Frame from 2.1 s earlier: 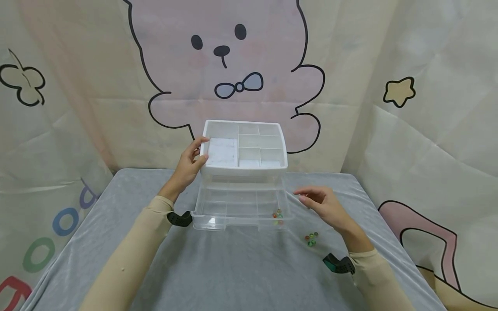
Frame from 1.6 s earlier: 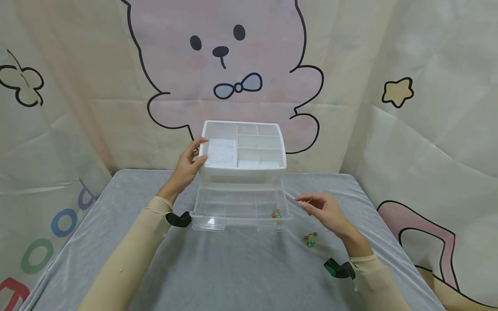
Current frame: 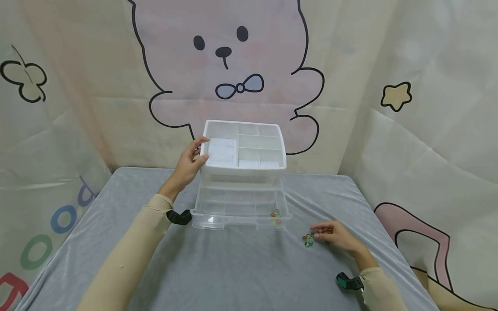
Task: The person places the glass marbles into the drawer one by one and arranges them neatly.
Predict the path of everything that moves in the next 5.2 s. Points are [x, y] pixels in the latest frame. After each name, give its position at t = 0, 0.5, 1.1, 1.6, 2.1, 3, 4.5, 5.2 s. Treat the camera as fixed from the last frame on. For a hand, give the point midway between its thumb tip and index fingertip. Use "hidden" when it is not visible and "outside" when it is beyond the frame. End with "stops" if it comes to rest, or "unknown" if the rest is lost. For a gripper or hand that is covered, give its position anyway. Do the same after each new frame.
clear glass marble: [313, 233] [313, 234] [315, 236] [317, 220] [317, 214] [307, 207] [298, 198] [289, 198]
right hand: [317, 235] [317, 236] [318, 236] [319, 221] [317, 216] [308, 209] [298, 200] [290, 201]

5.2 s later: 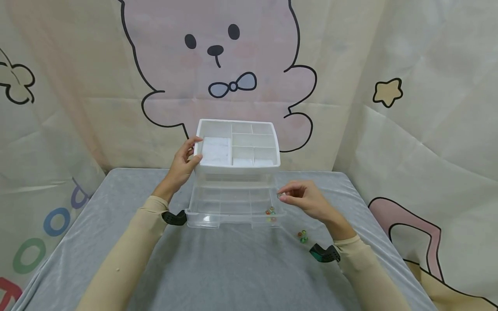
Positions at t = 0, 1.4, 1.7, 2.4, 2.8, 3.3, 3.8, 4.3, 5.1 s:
clear glass marble: [282, 195] [269, 197] hidden hidden hidden hidden hidden hidden hidden
right hand: [284, 198] [271, 200] [269, 202] [270, 202] [281, 196] [294, 197] [303, 203] [306, 208] [308, 224]

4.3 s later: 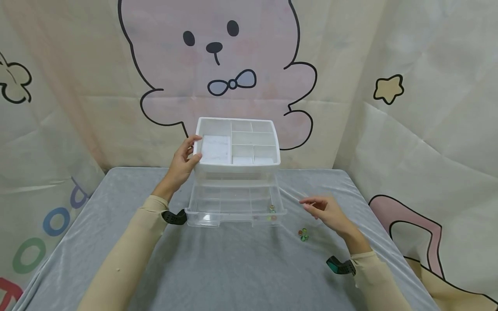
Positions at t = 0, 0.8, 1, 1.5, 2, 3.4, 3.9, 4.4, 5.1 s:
light green glass marble: [304, 231] [304, 231] [304, 231] [304, 231] [304, 231] [304, 231] [305, 224] [304, 218] [300, 212]
right hand: [307, 206] [309, 223] [309, 226] [308, 229] [308, 230] [308, 231] [309, 225] [308, 219] [305, 213]

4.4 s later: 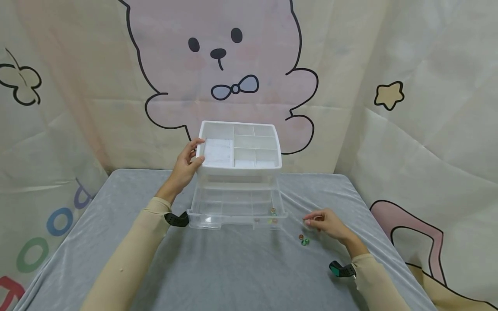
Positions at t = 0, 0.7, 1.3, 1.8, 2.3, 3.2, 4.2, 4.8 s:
light green glass marble: [305, 221] [301, 215] [298, 208] [297, 203] [293, 195] [283, 192] [269, 197] hidden
right hand: [309, 223] [306, 217] [302, 210] [300, 204] [297, 197] [286, 193] [273, 198] [271, 201]

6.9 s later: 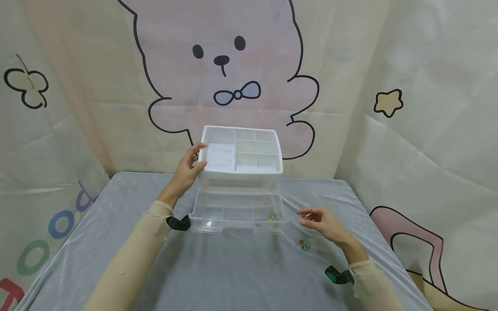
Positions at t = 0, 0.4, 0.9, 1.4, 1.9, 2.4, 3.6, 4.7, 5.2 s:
green glass marble: [308, 247] [308, 247] [308, 247] [308, 247] [308, 247] [308, 247] [307, 248] [308, 242] [310, 236]
right hand: [303, 219] [306, 226] [310, 234] [312, 241] [313, 244] [312, 246] [311, 249] [313, 243] [316, 238]

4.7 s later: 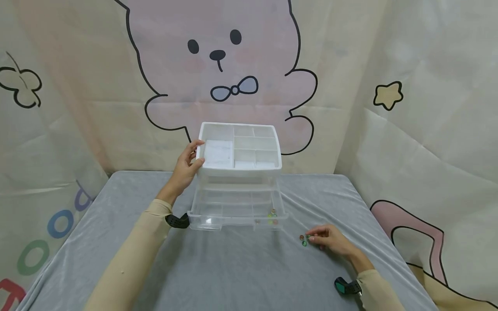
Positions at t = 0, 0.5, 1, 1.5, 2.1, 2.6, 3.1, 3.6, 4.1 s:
green glass marble: [307, 238] [310, 232] [310, 225] [308, 218] [302, 212] [298, 209] [295, 205] [291, 203] [286, 201]
right hand: [313, 239] [315, 234] [315, 226] [312, 221] [307, 215] [303, 212] [300, 208] [296, 206] [291, 204]

